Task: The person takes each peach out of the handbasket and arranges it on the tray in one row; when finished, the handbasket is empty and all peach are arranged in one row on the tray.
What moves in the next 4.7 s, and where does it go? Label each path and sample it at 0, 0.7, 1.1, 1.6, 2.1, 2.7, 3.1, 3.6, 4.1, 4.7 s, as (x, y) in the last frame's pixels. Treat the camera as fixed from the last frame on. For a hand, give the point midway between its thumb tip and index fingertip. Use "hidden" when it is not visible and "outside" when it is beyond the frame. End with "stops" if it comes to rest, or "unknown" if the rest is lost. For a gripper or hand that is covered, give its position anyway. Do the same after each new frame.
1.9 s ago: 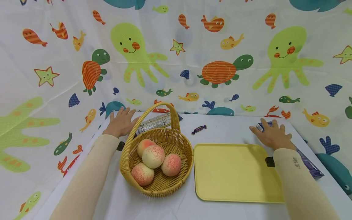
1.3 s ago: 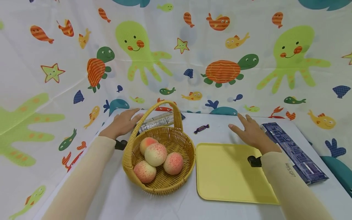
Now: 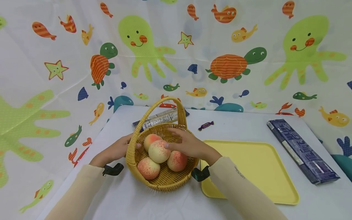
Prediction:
pink speckled peach: (159, 152) (159, 151) (159, 151) (159, 151) (163, 146) (176, 142) (186, 141) (196, 140) (207, 140) (211, 146)
right hand: (162, 137) (153, 142) (152, 144) (152, 148) (156, 143) (170, 139) (180, 138) (190, 137) (201, 137) (206, 143)

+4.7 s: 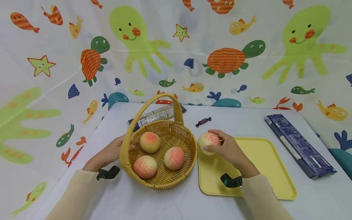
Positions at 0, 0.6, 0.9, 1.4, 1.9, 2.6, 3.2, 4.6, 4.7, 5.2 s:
pink speckled peach: (209, 144) (209, 147) (208, 149) (208, 150) (208, 152) stops
right hand: (204, 140) (202, 144) (201, 146) (201, 147) (201, 150) (200, 151) stops

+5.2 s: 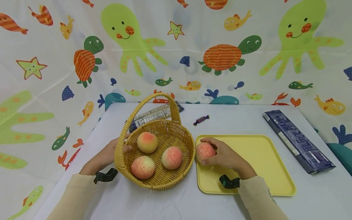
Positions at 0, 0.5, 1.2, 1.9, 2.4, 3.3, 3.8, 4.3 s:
right hand: (198, 152) (198, 151) (198, 152) (200, 148) (202, 140) (168, 136) (160, 146) (162, 156)

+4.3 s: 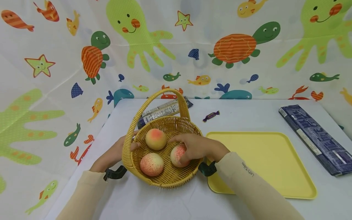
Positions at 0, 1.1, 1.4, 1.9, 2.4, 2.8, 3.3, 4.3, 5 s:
pink speckled peach: (180, 156) (179, 159) (177, 157) (186, 147) (203, 140) (220, 139) (232, 139) (236, 145) (237, 149)
right hand: (170, 154) (172, 160) (171, 158) (178, 148) (197, 139) (213, 136) (226, 136) (230, 142) (231, 145)

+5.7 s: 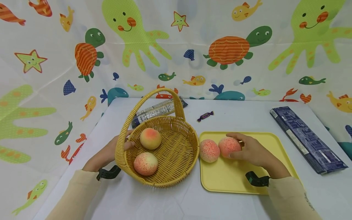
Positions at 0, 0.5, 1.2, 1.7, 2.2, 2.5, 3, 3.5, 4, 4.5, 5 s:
right hand: (224, 146) (224, 145) (224, 145) (224, 145) (224, 145) (224, 145) (224, 145) (224, 145) (222, 140) (204, 133) (159, 149)

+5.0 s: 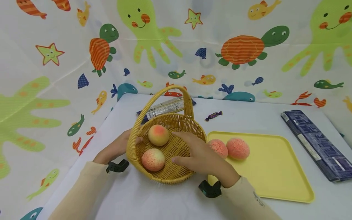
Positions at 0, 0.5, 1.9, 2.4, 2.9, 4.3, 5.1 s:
pink speckled peach: (153, 160) (153, 160) (153, 161) (155, 164) (156, 165) (189, 150) (215, 146)
right hand: (168, 146) (151, 156) (147, 161) (148, 166) (149, 165) (183, 149) (210, 145)

